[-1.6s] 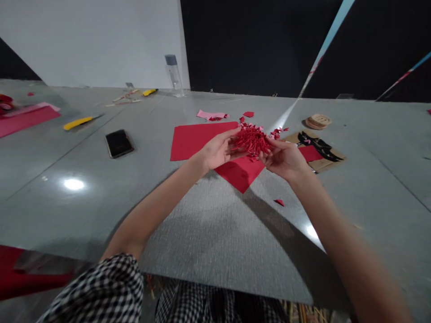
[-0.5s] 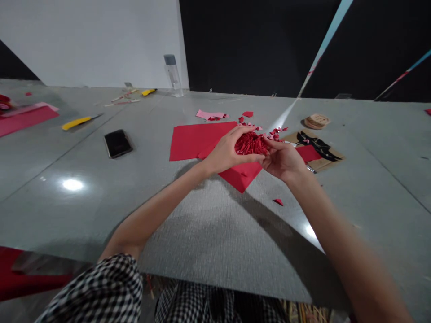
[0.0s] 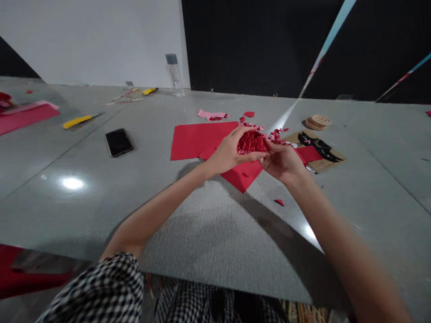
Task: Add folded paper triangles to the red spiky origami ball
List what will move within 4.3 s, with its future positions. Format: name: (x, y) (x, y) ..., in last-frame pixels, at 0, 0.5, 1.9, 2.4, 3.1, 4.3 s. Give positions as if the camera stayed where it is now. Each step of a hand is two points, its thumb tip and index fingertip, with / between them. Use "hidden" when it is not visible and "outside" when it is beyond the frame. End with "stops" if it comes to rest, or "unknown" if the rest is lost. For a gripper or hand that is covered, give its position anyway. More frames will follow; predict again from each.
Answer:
left hand: (267, 153)/(261, 131) (265, 158)/(261, 130) (237, 127)/(240, 130) (238, 128)/(240, 131) (239, 122)/(242, 129) (239, 130)/(244, 128)
right hand: (261, 138)/(262, 137) (264, 133)/(268, 138) (267, 134)/(271, 136) (266, 136)/(271, 136) (263, 135)/(268, 137) (267, 130)/(271, 135)

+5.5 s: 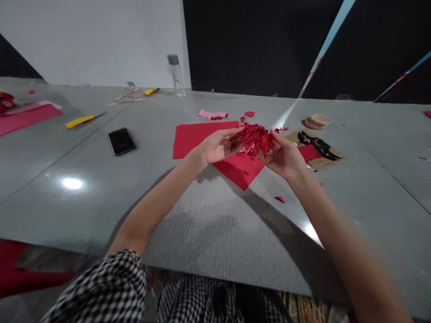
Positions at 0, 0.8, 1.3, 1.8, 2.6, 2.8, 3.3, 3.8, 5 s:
red spiky origami ball: (255, 139) (256, 132) (257, 128) (260, 131) (254, 128) (253, 127) (250, 130) (249, 132) (242, 127)
left hand: (242, 128)/(243, 128) (241, 122)/(244, 120) (248, 121)/(251, 125) (246, 120)/(249, 124) (248, 128)/(247, 126) (246, 127)/(246, 125) (249, 131)/(248, 128) (250, 133)/(250, 131) (241, 127)/(242, 117)
right hand: (268, 128)/(269, 132) (269, 127)/(273, 129) (270, 132)/(274, 131) (272, 131)/(277, 132) (266, 129)/(274, 130) (267, 126)/(273, 127) (267, 127)/(271, 128) (266, 124)/(267, 125) (242, 174)/(243, 172)

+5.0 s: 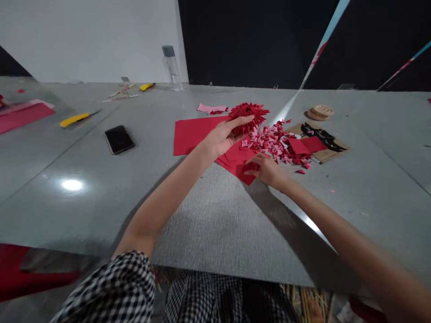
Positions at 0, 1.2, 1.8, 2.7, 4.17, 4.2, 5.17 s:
folded red paper triangle: hidden hidden hidden (257, 140) (271, 120) (271, 120) hidden
left hand: (246, 118)/(247, 108) (243, 107)/(245, 105) (240, 107)/(241, 111) (243, 105)/(245, 106) (253, 106)/(257, 115) (253, 105)/(257, 114) (255, 117)/(255, 121)
right hand: (246, 168)/(247, 166) (248, 149)/(243, 151) (247, 148)/(239, 149) (254, 143)/(253, 143) (263, 124)/(267, 115) (263, 124)/(267, 115) unknown

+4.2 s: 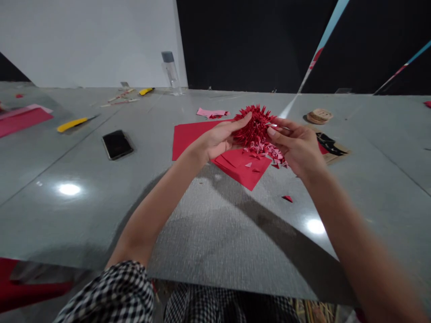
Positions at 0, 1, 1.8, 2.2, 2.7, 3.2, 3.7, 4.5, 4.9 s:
red spiky origami ball: (254, 126) (251, 131) (243, 136) (247, 137) (258, 134) (258, 133) (261, 129) (253, 135) (255, 136)
folded red paper triangle: (271, 126) hidden (275, 166) (274, 168) (283, 127) (272, 126) (277, 121) (267, 125) (272, 123)
left hand: (253, 111)/(257, 119) (255, 123)/(255, 126) (247, 129)/(248, 129) (251, 141)/(250, 139) (264, 137)/(262, 134) (250, 122)/(261, 118) (249, 121)/(252, 125) (262, 121)/(261, 129) (266, 125)/(265, 131)

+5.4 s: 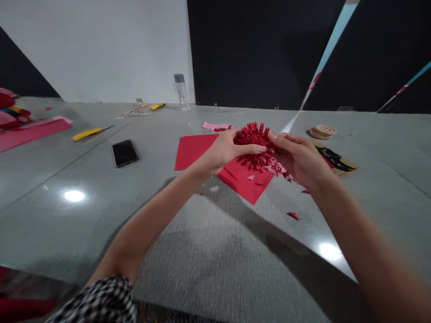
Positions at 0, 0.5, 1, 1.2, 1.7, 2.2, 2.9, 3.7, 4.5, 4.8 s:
folded red paper triangle: (271, 136) (270, 136) (279, 131) (282, 134) (282, 133) (283, 134) (281, 137) (278, 139) stops
left hand: (268, 148)/(266, 141) (267, 147)/(264, 138) (266, 145)/(259, 135) (264, 148)/(259, 137) (265, 150)/(261, 138) (269, 160)/(266, 146) (267, 160)/(266, 145) (269, 159)/(267, 145) (267, 151)/(261, 140) (269, 150)/(262, 137)
right hand: (268, 134)/(268, 139) (268, 134)/(268, 137) (283, 126)/(281, 126) (284, 128)/(284, 127) (283, 133)/(288, 131) (283, 131)/(287, 128) (279, 135)/(283, 132) (277, 137)/(279, 134) stops

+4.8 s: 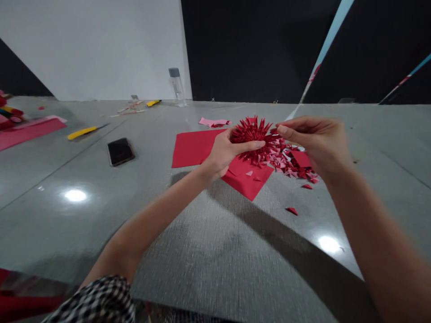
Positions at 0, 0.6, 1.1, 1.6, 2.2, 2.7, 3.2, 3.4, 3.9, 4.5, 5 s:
red spiky origami ball: (251, 140) (253, 144) (250, 144) (244, 144) (251, 147) (255, 150) (256, 153) (257, 155) (258, 161) (256, 161) (253, 160)
folded red paper triangle: (274, 131) (279, 122) (285, 134) (277, 145) hidden hidden (276, 149) (278, 139) (271, 145) (265, 148) (265, 151)
left hand: (266, 144)/(259, 131) (267, 148)/(260, 137) (253, 134)/(251, 135) (247, 136)/(244, 135) (253, 141)/(250, 134) (257, 143)/(256, 138) (263, 145)/(261, 139) (265, 148)/(264, 143) (267, 155)/(267, 147) (267, 156)/(266, 147) (265, 154)/(264, 146)
right hand: (274, 131)/(280, 126) (281, 117)/(284, 123) (285, 135)/(290, 128) (283, 149)/(274, 150) (254, 170)/(254, 167) unknown

